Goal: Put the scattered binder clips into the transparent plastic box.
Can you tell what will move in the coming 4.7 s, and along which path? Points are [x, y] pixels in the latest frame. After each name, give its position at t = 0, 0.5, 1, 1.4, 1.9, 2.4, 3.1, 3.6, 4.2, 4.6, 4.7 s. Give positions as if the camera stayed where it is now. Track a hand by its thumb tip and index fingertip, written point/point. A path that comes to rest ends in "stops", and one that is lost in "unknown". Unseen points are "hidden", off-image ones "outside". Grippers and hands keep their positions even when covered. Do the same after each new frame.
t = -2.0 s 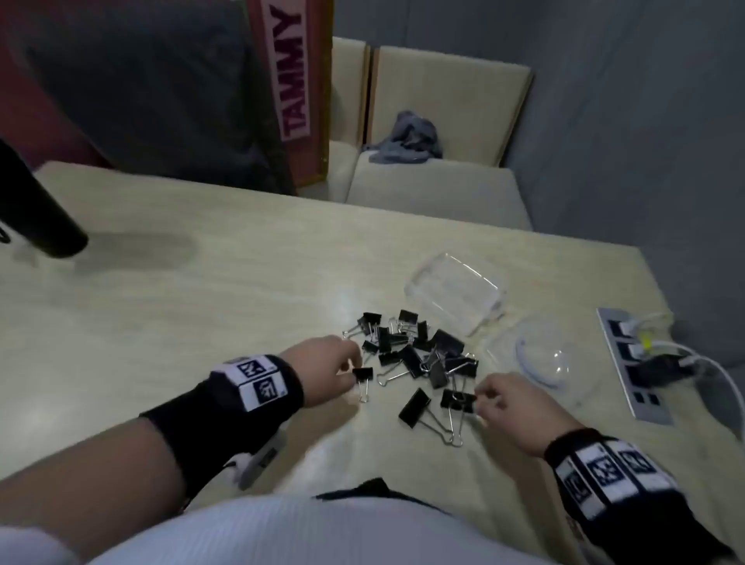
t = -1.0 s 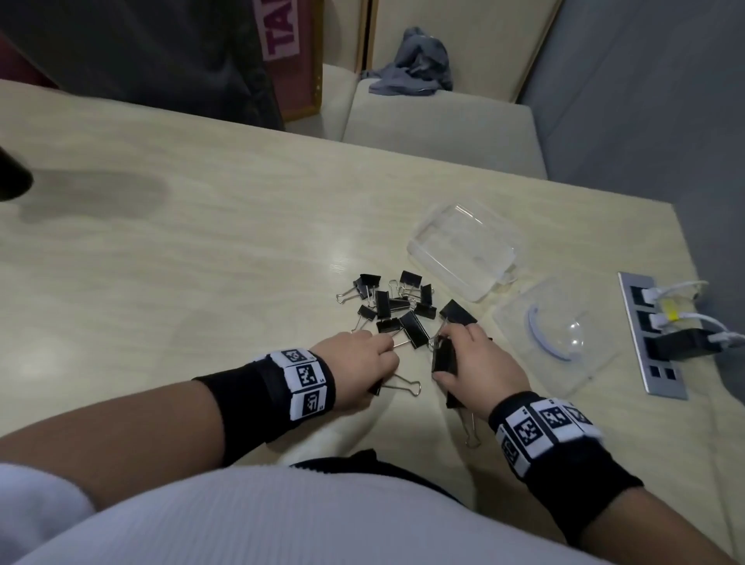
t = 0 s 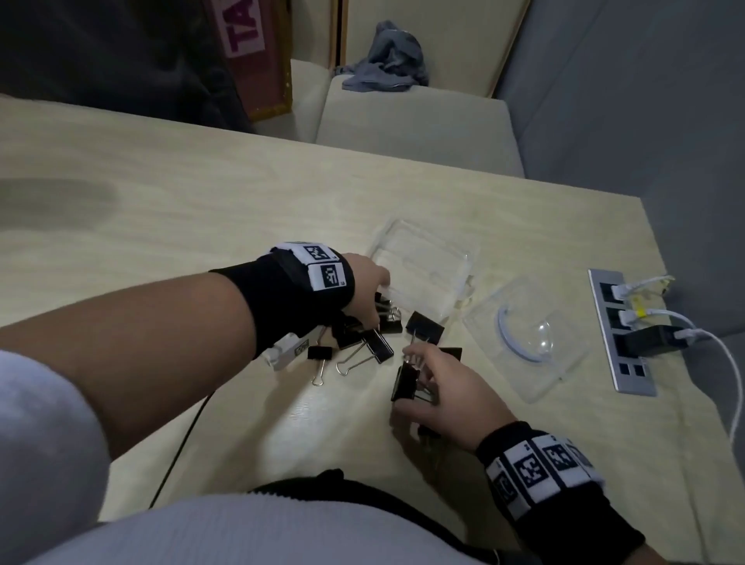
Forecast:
transparent plastic box: [421, 268] [400, 297] stops
large black binder clip: [358, 330] [365, 296] [356, 304] [351, 304] [349, 300] [349, 300] hidden hidden hidden hidden hidden
large black binder clip: [405, 383] [412, 388] [429, 310] [416, 327] stops
large black binder clip: [424, 327] [424, 327] [424, 327] [424, 327] [391, 392] [438, 362] [417, 315] [403, 312] stops
large black binder clip: [378, 346] [378, 346] [378, 346] [378, 346] [341, 388] [345, 397] [351, 300] stops
large black binder clip: [451, 354] [451, 354] [451, 354] [451, 354] [451, 354] [451, 354] [451, 354] [451, 354] [432, 398] [458, 380] [473, 370]
large black binder clip: [428, 432] [428, 432] [428, 432] [428, 432] [428, 432] [428, 432] [428, 432] [428, 432] [428, 432] [428, 432] [440, 463]
left hand: [374, 321]/[385, 279] [367, 313]/[375, 278] [352, 315]/[358, 294] [345, 317]/[354, 300] [326, 378]/[347, 355] [351, 402]/[352, 372] [354, 286]/[347, 277] [349, 299]/[350, 283] [357, 348]/[354, 338] [404, 442]/[434, 423] [415, 443]/[458, 436]
right hand: [394, 402]/[401, 348] [412, 391]/[395, 384] [434, 315]/[426, 308] [434, 332]/[422, 328] [409, 393]/[386, 357] [433, 366]/[434, 330] [411, 308]/[436, 279] [422, 326]/[416, 306] [430, 402]/[437, 366] [453, 380]/[460, 357] [466, 367]/[477, 345]

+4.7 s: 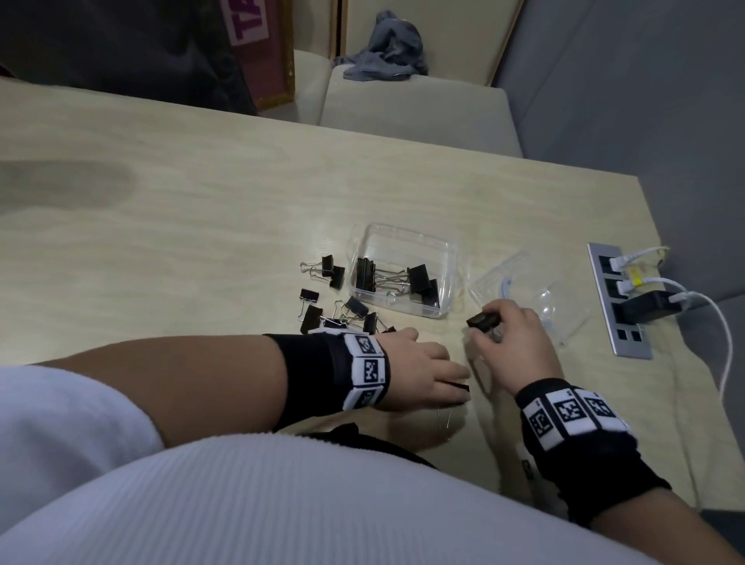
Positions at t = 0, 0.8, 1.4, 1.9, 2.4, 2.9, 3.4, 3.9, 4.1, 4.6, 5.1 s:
large black binder clip: [483, 322] [458, 274] [428, 266] [418, 288] [418, 289] [416, 279] stops
large black binder clip: [459, 387] [405, 351] [363, 324] [377, 274] stops
black binder clip: [311, 319] [311, 319] [311, 319] [311, 319] [311, 319] [311, 319] [334, 283] [356, 250] [380, 225] [390, 240] [390, 240]
small black binder clip: [370, 323] [370, 323] [370, 323] [370, 323] [370, 323] [370, 323] [377, 321] [385, 319] [408, 260] [419, 241] [419, 241]
small black binder clip: [385, 334] [385, 334] [385, 334] [385, 334] [385, 334] [385, 334] [388, 347] [393, 344] [395, 342] [395, 344] [415, 299]
left hand: [427, 398]/[468, 392] [394, 411]/[410, 387] [368, 341]/[365, 324] [388, 283]/[388, 270] [375, 271]/[379, 261] [341, 267]/[344, 262] [318, 336]/[329, 315] [365, 263]/[366, 243] [387, 235]/[387, 209] [340, 299]/[342, 296] [350, 330]/[356, 321]
right hand: [474, 330]/[483, 310] [450, 291]/[465, 263] [416, 275]/[422, 255] [420, 298]/[413, 271] [413, 304]/[414, 273] [390, 320]/[379, 309] [387, 351]/[384, 334] [387, 326]/[389, 319] [410, 265]/[408, 262] [392, 321]/[392, 317] [402, 355]/[397, 350]

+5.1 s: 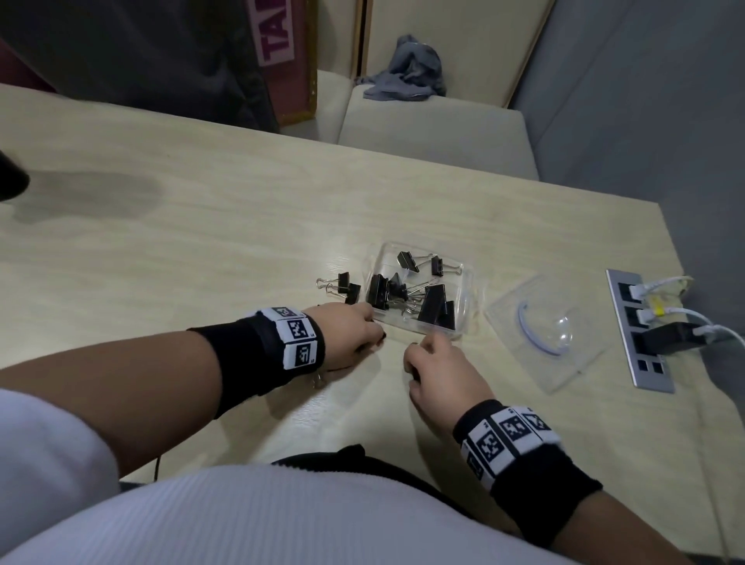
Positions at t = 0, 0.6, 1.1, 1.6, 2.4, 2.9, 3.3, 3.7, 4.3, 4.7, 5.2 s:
small black binder clip: [431, 321] [455, 271] [449, 279] [449, 279] [449, 279] hidden hidden hidden hidden hidden hidden
small black binder clip: [380, 337] [393, 261] [419, 252] [419, 252] [419, 252] hidden hidden hidden hidden hidden hidden
small black binder clip: [359, 330] [359, 330] [379, 348] [391, 358] [405, 359] [441, 259] [436, 259] [436, 259] hidden hidden hidden
small black binder clip: [336, 363] [336, 363] [336, 363] [336, 363] [336, 363] [336, 363] [336, 363] [353, 357] [409, 321] [444, 274] [445, 275]
small black binder clip: [353, 294] [353, 294] [353, 294] [354, 307] [347, 306] [389, 238] [396, 246] [396, 246] [396, 246] hidden hidden
small black binder clip: [343, 283] [343, 283] [343, 283] [343, 283] [343, 283] [343, 283] [343, 283] [318, 293] [331, 261] [391, 241] [392, 250]
left hand: [364, 349]/[370, 340] [390, 262]/[399, 253] [337, 275]/[348, 265] [342, 307]/[358, 285] [338, 303]/[328, 302] [382, 244]/[382, 231] [336, 258]/[341, 253] [317, 321]/[326, 294] [333, 276]/[328, 261] [389, 238]/[385, 213] [310, 333]/[318, 317]
right hand: [416, 377]/[411, 371] [447, 273]/[461, 244] [371, 363]/[354, 333] [412, 365]/[389, 341] [405, 358]/[398, 357] [443, 264]/[460, 239] [384, 325]/[374, 314] [373, 373]/[352, 350] [401, 324]/[401, 319] [428, 276]/[439, 257] [342, 409]/[310, 388]

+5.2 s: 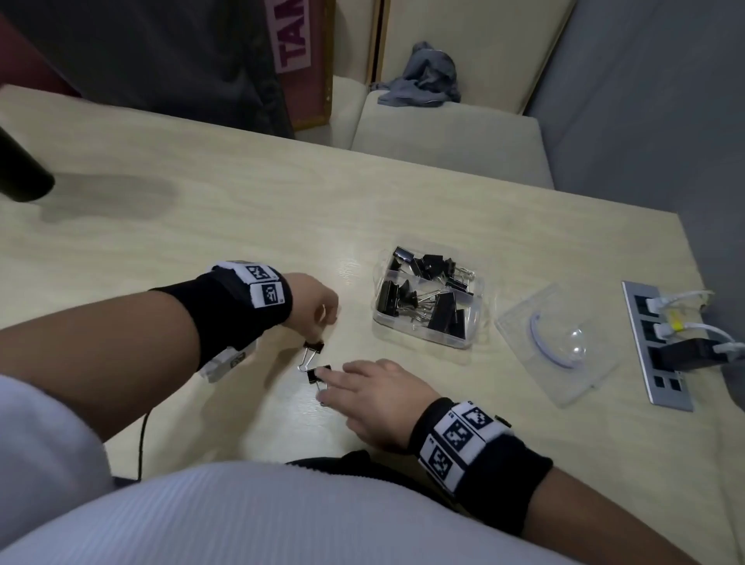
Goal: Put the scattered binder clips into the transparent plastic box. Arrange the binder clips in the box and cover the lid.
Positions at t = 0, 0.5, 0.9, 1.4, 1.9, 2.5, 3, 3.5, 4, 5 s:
transparent plastic box: [427, 296] [427, 296] [427, 296] [428, 295] [428, 306] [426, 316] [427, 315] [415, 306] [414, 307] [410, 315]
clear lid with blue handle: [558, 343] [558, 343] [558, 343] [558, 343] [558, 343] [558, 343] [545, 337] [548, 289] [497, 289] [471, 303]
small black binder clip: [319, 374] [368, 346] [412, 322] [473, 287] [473, 287] [473, 287] [473, 287] hidden hidden hidden
small black binder clip: [314, 345] [335, 328] hidden hidden hidden [397, 257] hidden hidden hidden hidden
left hand: [319, 338]/[328, 322] [327, 340]/[332, 324] [348, 316]/[342, 306] [331, 313]/[326, 306] [319, 314]/[321, 303] [400, 258]/[403, 254] [397, 306]/[404, 278] [391, 295]/[398, 267] [398, 329]/[419, 309] [398, 277]/[398, 259]
right hand: [350, 416]/[319, 393] [401, 380]/[383, 368] [408, 338]/[406, 335] [422, 330]/[442, 293] [427, 347]/[443, 302] [488, 308]/[498, 294] [496, 353]/[520, 337] [497, 323]/[522, 296] [461, 327]/[476, 295] [446, 335]/[454, 300]

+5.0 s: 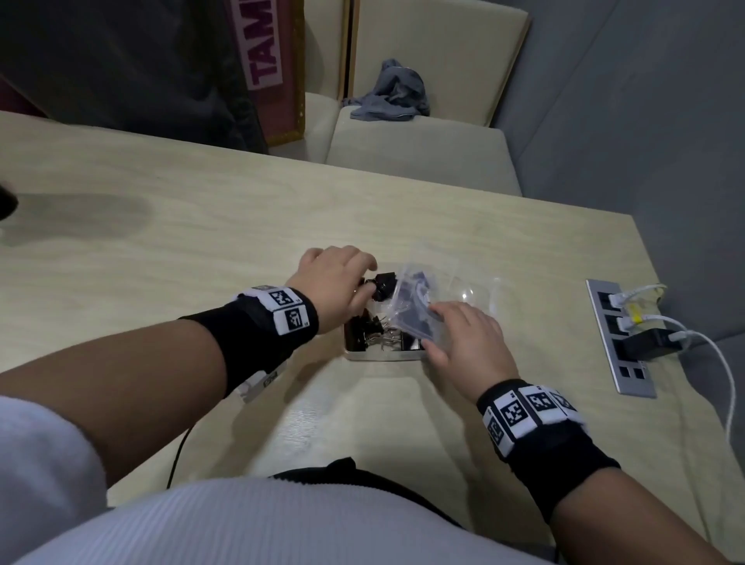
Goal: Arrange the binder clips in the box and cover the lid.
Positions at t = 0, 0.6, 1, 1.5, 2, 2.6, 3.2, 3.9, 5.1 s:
clear lid with blue handle: [443, 305] [390, 295] [390, 299] [393, 272] [368, 260] [368, 262] [365, 258] stops
large black binder clip: [413, 329] [413, 329] [413, 329] [413, 329] [406, 335] [399, 336] [411, 330] [403, 329] hidden
left hand: [374, 284]/[374, 267] [354, 292]/[347, 280] [354, 295]/[347, 280] [352, 249]/[338, 225] [320, 239]/[313, 225] [321, 240]/[313, 225] [318, 237]/[309, 222] [313, 235]/[305, 220] [312, 238]/[302, 223]
right hand: [423, 339]/[429, 305] [424, 314]/[428, 291] [431, 321]/[429, 304] [461, 296]/[455, 270] [418, 334]/[410, 315] [402, 344]/[396, 315] [420, 328]/[402, 322] [400, 331]/[411, 293] [402, 336]/[398, 321]

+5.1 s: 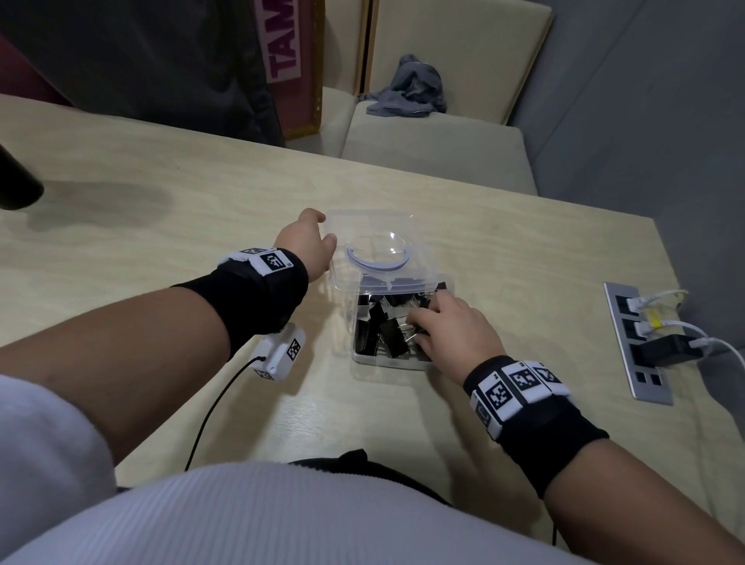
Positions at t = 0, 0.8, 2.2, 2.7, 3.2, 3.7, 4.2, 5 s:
clear lid with blue handle: [378, 252] [375, 252] [377, 252] [377, 252] [379, 255] [390, 266] [414, 306] [405, 316]
left hand: [330, 231]/[320, 216] [327, 232]/[319, 217] [330, 232]/[322, 216] [330, 231]/[321, 215] [332, 233]/[323, 217] [341, 245]/[335, 227] [375, 278]/[366, 258] [366, 289]/[350, 277]
right hand: [417, 332]/[412, 317] [432, 330]/[413, 322] [456, 325]/[448, 322] [436, 316]/[425, 325] [418, 328]/[414, 325] [472, 302]/[459, 302] [470, 303]/[468, 294] [462, 318]/[462, 311]

